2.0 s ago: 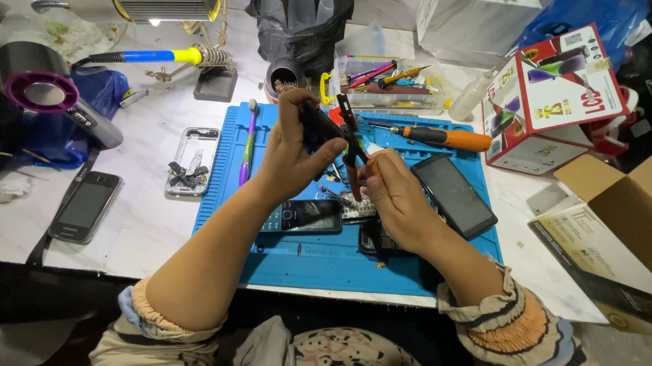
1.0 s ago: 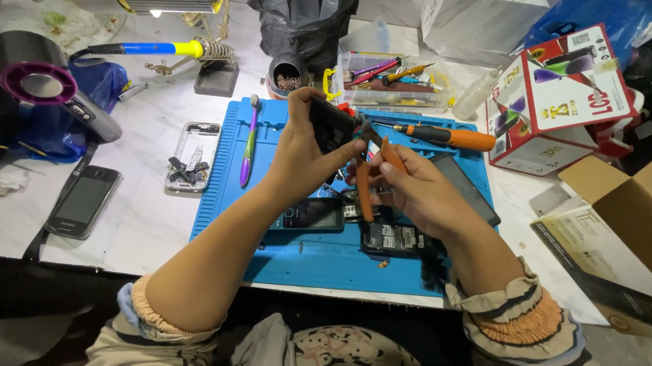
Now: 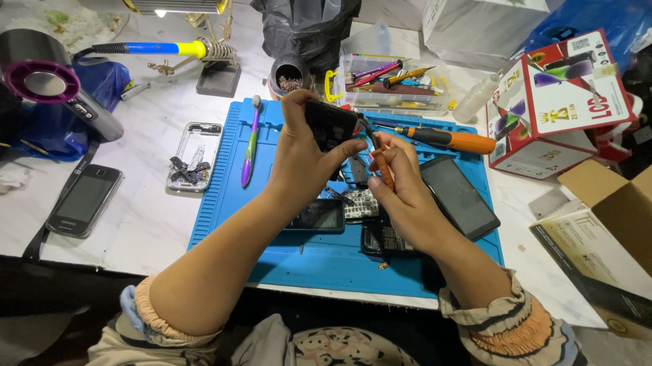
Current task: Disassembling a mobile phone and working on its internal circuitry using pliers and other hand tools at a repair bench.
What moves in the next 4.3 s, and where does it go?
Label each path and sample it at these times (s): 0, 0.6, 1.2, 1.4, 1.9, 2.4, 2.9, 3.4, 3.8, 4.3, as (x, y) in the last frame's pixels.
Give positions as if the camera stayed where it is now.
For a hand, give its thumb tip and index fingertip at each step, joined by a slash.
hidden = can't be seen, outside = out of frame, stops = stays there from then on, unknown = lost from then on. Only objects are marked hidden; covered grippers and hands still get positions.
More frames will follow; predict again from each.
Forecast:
phone circuit board with screen and white keypad plate: (331, 125) (338, 137) (349, 149) (346, 146) (350, 145) (351, 155) (356, 151) (374, 163) (385, 182) (362, 155)
orange-handled cutting pliers: (378, 156) (376, 163) (390, 169) (390, 168) (407, 163) (410, 155) (428, 142) (441, 135) (430, 149) (417, 135)
left hand: (366, 143)/(315, 102) (358, 150)/(323, 118) (369, 158)/(335, 132) (375, 157)/(336, 123) (333, 115)/(370, 115) (326, 117)/(376, 137) (342, 136)/(377, 142) (370, 178)/(387, 142) (383, 205)/(390, 163) (365, 173)/(370, 136)
right hand: (370, 178)/(370, 171) (372, 182)/(370, 188) (379, 173)/(384, 182) (369, 179)/(384, 183) (395, 162)/(395, 175) (407, 160)/(398, 165) (403, 156)/(417, 156) (411, 151)/(432, 147) (411, 164)/(437, 150) (401, 148)/(417, 144)

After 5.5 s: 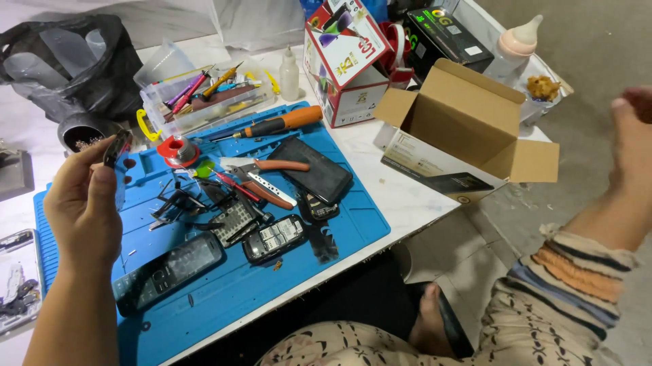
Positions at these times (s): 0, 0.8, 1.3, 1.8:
piece of golden fried food: (543, 87) (604, 63) hidden hidden
right hand: (600, 102)/(615, 90) (603, 74)/(625, 61) outside unknown

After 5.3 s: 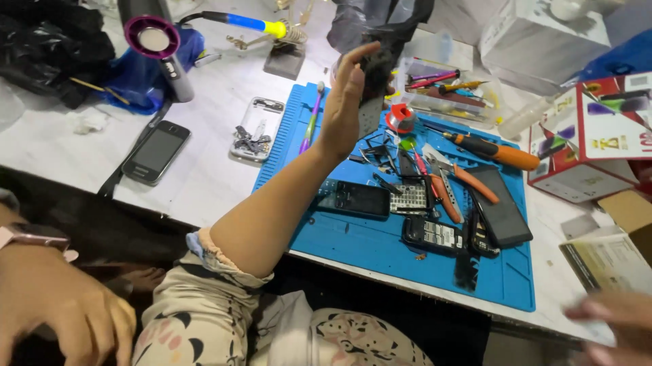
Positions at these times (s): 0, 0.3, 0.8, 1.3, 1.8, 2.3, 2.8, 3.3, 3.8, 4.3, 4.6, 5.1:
phone circuit board with screen and white keypad plate: (375, 86) (393, 109) (402, 114) (405, 116) (403, 109) (414, 112) (399, 107) (402, 105) (403, 110) (414, 127) (416, 131) (399, 107)
orange-handled cutting pliers: (452, 181) (452, 181) (450, 179) (450, 158) (503, 119) (543, 111) (465, 131) (444, 141) (443, 137) (441, 133) (447, 128) (433, 142)
left hand: (359, 75)/(377, 53) (379, 76)/(415, 89) (380, 78)/(424, 100) (387, 77)/(432, 101) (386, 75)/(428, 86) (408, 103)/(422, 88) (375, 78)/(421, 80) (389, 86)/(417, 80) (405, 89)/(423, 91) (407, 102)/(432, 104) (411, 110)/(431, 112) (392, 87)/(410, 80)
right hand: (585, 348)/(588, 301) (494, 195)/(472, 189) (459, 196)/(460, 184) (445, 174)/(470, 163) (479, 145)/(523, 127) (611, 130)/(543, 114) (452, 145)/(451, 141) (442, 155)/(443, 145) (464, 137)/(440, 139) (457, 140)/(452, 141) (428, 168)/(454, 134) (420, 168)/(444, 140)

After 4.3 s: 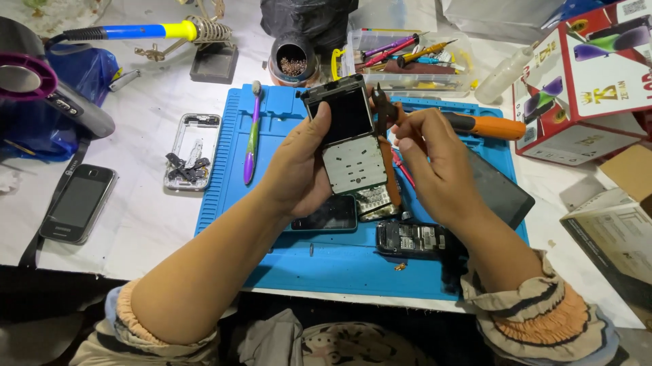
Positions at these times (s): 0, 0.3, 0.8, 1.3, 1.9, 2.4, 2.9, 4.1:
phone circuit board with screen and white keypad plate: (345, 135) (348, 140) (321, 115) (319, 115) (323, 116) (322, 118) (317, 117) (323, 118)
orange-handled cutting pliers: (389, 130) (394, 124) (381, 143) (375, 149) (376, 149) (375, 152) (373, 154) (377, 148)
left hand: (326, 108)/(365, 101) (331, 118)/(367, 111) (300, 94)/(331, 76) (301, 98)/(326, 82) (313, 106)/(333, 84) (317, 109)/(332, 97) (314, 97)/(313, 109) (322, 113)/(321, 98)
right hand: (404, 140)/(400, 141) (375, 180)/(400, 133) (366, 181)/(388, 143) (361, 188)/(384, 147) (374, 180)/(388, 148) (370, 177)/(391, 146) (373, 180)/(383, 135) (380, 170)/(390, 162)

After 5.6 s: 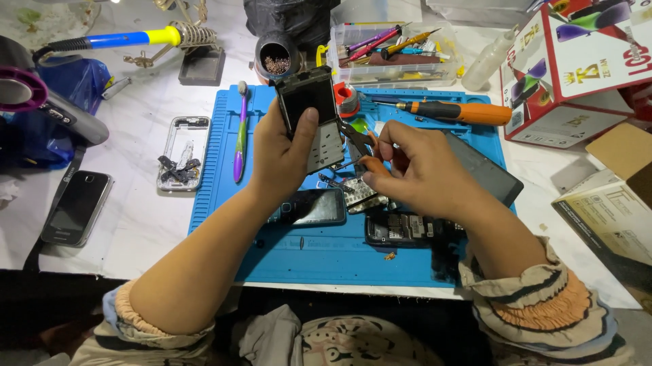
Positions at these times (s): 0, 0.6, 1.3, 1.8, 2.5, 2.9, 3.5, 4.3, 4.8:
phone circuit board with screen and white keypad plate: (314, 120) (314, 122) (321, 136) (315, 158) (315, 171) (321, 153) (306, 108) (297, 108) (307, 120)
orange-handled cutting pliers: (370, 150) (382, 141) (369, 125) (383, 129) (430, 99) (379, 126) (380, 119) (356, 128) (353, 133)
left hand: (305, 112)/(315, 111) (311, 110)/(318, 98) (317, 122)/(335, 90) (316, 133)/(336, 140) (318, 146)/(342, 171) (317, 129)/(343, 129) (329, 131)/(302, 70) (335, 129)/(281, 76) (343, 135)/(289, 91)
right hand: (369, 174)/(388, 163) (386, 153)/(393, 146) (369, 144)/(368, 135) (390, 144)/(379, 133) (429, 118)/(424, 108) (375, 142)/(368, 124) (374, 144)/(368, 117) (357, 162)/(344, 147) (353, 165)/(343, 146)

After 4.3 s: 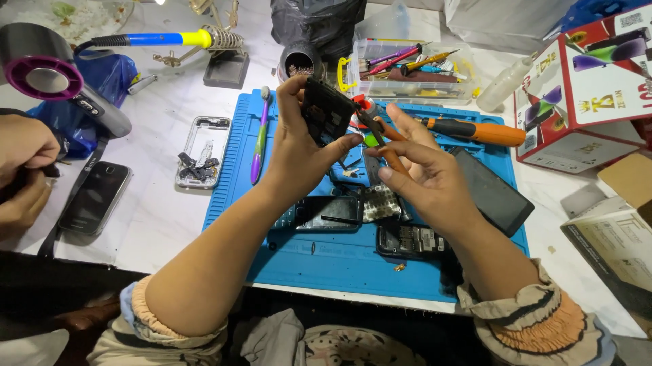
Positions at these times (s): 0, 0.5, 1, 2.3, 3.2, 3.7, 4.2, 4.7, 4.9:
phone circuit board with screen and white keypad plate: (326, 114) (335, 127) (342, 134) (339, 154) (338, 157) (339, 144) (331, 137) (343, 133) (350, 134)
orange-handled cutting pliers: (383, 137) (379, 142) (390, 157) (449, 119) (414, 124) (395, 139) (414, 132) (416, 125) (418, 122)
left hand: (361, 137)/(313, 83) (368, 143)/(321, 98) (376, 156)/(327, 101) (332, 153)/(381, 116) (327, 154)/(379, 133) (338, 166)/(370, 102) (329, 161)/(362, 92) (342, 160)/(370, 99) (352, 161)/(373, 99)
right hand: (381, 170)/(369, 155) (377, 173)/(367, 154) (382, 170)/(397, 182) (436, 136)/(435, 123) (420, 160)/(411, 136) (407, 157)/(381, 151) (404, 157)/(398, 148) (411, 141)/(412, 135) (411, 138)/(414, 124)

